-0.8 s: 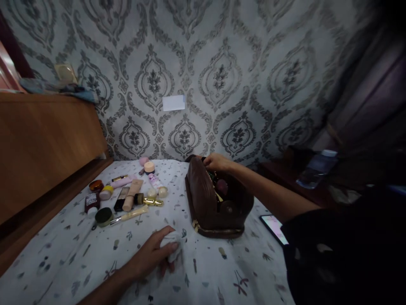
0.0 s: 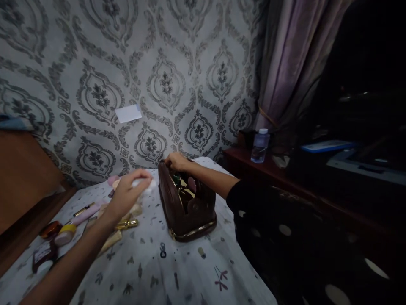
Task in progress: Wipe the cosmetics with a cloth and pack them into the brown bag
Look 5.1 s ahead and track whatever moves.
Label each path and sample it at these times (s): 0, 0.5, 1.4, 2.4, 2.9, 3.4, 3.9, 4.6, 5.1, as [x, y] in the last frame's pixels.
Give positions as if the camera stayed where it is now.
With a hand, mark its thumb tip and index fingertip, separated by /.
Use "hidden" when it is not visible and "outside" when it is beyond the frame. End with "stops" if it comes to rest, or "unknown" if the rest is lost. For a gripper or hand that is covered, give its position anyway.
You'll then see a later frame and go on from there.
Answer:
white cloth: [145, 184] hidden hidden hidden [145, 173] [122, 238] [110, 262] [107, 269] [106, 267]
left hand: [151, 178]/[152, 181] [168, 170]/[168, 163] [164, 167]/[166, 166] [166, 164]/[166, 164] [156, 170]/[153, 173] [134, 227]/[133, 232] [122, 251]/[123, 258] [114, 253]/[120, 258] [105, 250]/[109, 238]
right hand: [173, 168]/[166, 168] [174, 168]/[172, 163] [170, 173]/[164, 171] [173, 174]/[167, 170] [168, 165]/[174, 172] [168, 162]/[171, 160] [169, 162]/[171, 161] [127, 170]/[127, 170] [120, 203]/[124, 198]

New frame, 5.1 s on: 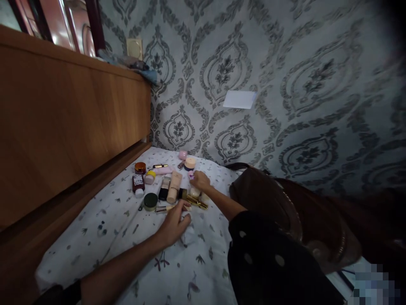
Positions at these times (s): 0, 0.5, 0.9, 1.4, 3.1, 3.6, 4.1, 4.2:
white cloth: [186, 229] [186, 220] [187, 221] [187, 214] [210, 216] hidden hidden hidden
pale pink tube with silver cap: [163, 170] [163, 170] [163, 170] [160, 170] [212, 250] [220, 252] [227, 249] [229, 247]
left hand: [188, 215]/[191, 207] [189, 211]/[187, 205] [190, 213]/[189, 207] [191, 216]/[191, 211] [222, 219]/[212, 210] unknown
right hand: [190, 179]/[193, 176] [189, 177]/[188, 168] [188, 180]/[184, 174] [161, 171]/[161, 166] [214, 223]/[198, 228] [217, 261]/[202, 242] [225, 245]/[213, 237] [227, 240]/[213, 234]

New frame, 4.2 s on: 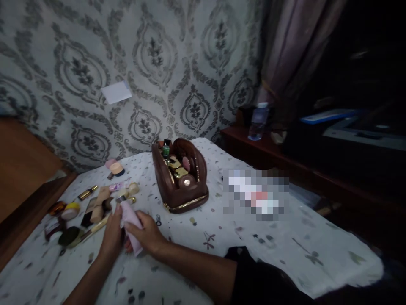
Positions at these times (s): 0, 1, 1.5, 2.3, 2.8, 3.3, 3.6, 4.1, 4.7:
white cloth: hidden [134, 245] [117, 213] [118, 236] [125, 240] [103, 230] [114, 229] [120, 244] [130, 271]
pale pink tube with silver cap: [131, 225] [139, 219] [132, 234] [131, 239] [131, 236] [131, 238] [127, 243] [132, 238] [128, 235]
left hand: [123, 204]/[127, 217] [133, 244]/[144, 235] [117, 209]/[125, 200] [119, 232]/[129, 224] [123, 241]/[136, 233] [108, 217]/[112, 210] [116, 228]/[122, 219] [121, 245]/[130, 236] [129, 272]/[141, 270]
right hand: [119, 223]/[125, 222] [141, 200]/[135, 218] [129, 211]/[126, 220] [126, 213]/[128, 219] [127, 213]/[131, 218] [124, 214]/[122, 225] [122, 217]/[123, 225] [128, 212]/[130, 215] [126, 213]/[132, 209]

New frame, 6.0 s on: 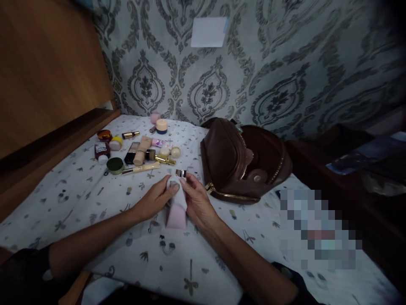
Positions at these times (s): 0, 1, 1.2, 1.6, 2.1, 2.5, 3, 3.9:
white cloth: [176, 191] [169, 201] [157, 193] [147, 168] [153, 171] [155, 175] [156, 168] [178, 197]
pale pink tube with silver cap: [178, 203] [195, 174] [180, 172] [173, 166] [172, 175] [170, 180] [171, 178] [185, 168]
left hand: [179, 184]/[181, 185] [180, 186]/[177, 201] [163, 165]/[161, 169] [144, 153]/[147, 153] [152, 153]/[154, 158] [160, 159]/[156, 159] [161, 165]/[164, 162] [186, 190]/[190, 182]
right hand: [180, 179]/[182, 174] [214, 158]/[212, 158] [200, 164]/[204, 159] [184, 176]/[192, 169] [172, 189]/[177, 180] [166, 193]/[170, 174] [176, 182]/[173, 170] [185, 176]/[187, 165]

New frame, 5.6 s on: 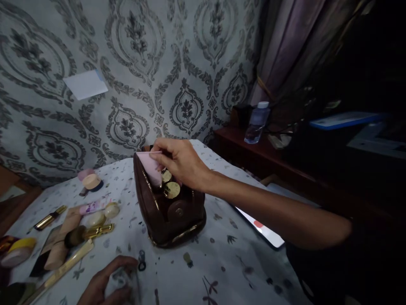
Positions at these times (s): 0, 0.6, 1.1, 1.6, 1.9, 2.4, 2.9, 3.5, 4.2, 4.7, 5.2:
white cloth: hidden hidden [119, 280] [87, 282] [65, 294] [64, 279] [71, 281] [77, 282] [55, 291] [50, 297] [83, 279]
pale pink tube with silver cap: [151, 167] [156, 176] [155, 174] stops
small pink and purple patterned tube: [93, 208] [93, 208] [93, 208] [93, 208] [93, 208] [93, 208] [93, 208] [91, 208] [82, 228] [94, 267] [105, 265]
right hand: [152, 154]/[156, 162] [167, 171]/[162, 174] [149, 176]/[148, 180] outside outside [61, 258]/[69, 256] [65, 232]/[64, 229] [95, 210]/[91, 202] [67, 238]/[73, 219] [98, 284]/[98, 260] [104, 284]/[112, 258]

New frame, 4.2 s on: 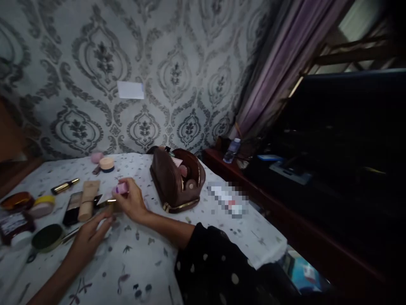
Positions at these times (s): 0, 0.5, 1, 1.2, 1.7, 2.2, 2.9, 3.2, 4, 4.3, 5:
white cloth: [105, 225] [100, 230] [121, 223] hidden hidden hidden [122, 213] [125, 215] [136, 223] [122, 226] [110, 217]
small pink and purple patterned tube: [120, 190] [122, 220] [129, 221] [136, 223] [138, 220] [128, 219] [129, 230] [125, 230] [139, 223] [133, 223] [127, 220]
long cream-handled makeup brush: [91, 222] [91, 222] [91, 222] [91, 222] [91, 222] [89, 223] [84, 227] [86, 226] [90, 225] [90, 225] hidden
left hand: [114, 218]/[114, 221] [109, 217]/[107, 216] [125, 221]/[127, 212] [141, 221]/[143, 215] [137, 213]/[137, 217] [115, 208]/[115, 212] [123, 211]/[126, 211] [115, 210]/[112, 208] [137, 227]/[144, 220] [123, 225]/[132, 222] [115, 215]/[119, 205]
right hand: [113, 192]/[116, 181] [130, 229]/[128, 215] [133, 230]/[136, 216] [136, 229]/[138, 216] [137, 224]/[137, 217] [135, 224]/[137, 219] [130, 235]/[131, 229] [132, 234]/[128, 226] [137, 227]/[137, 227] [134, 227]/[130, 223] [135, 215]/[133, 220]

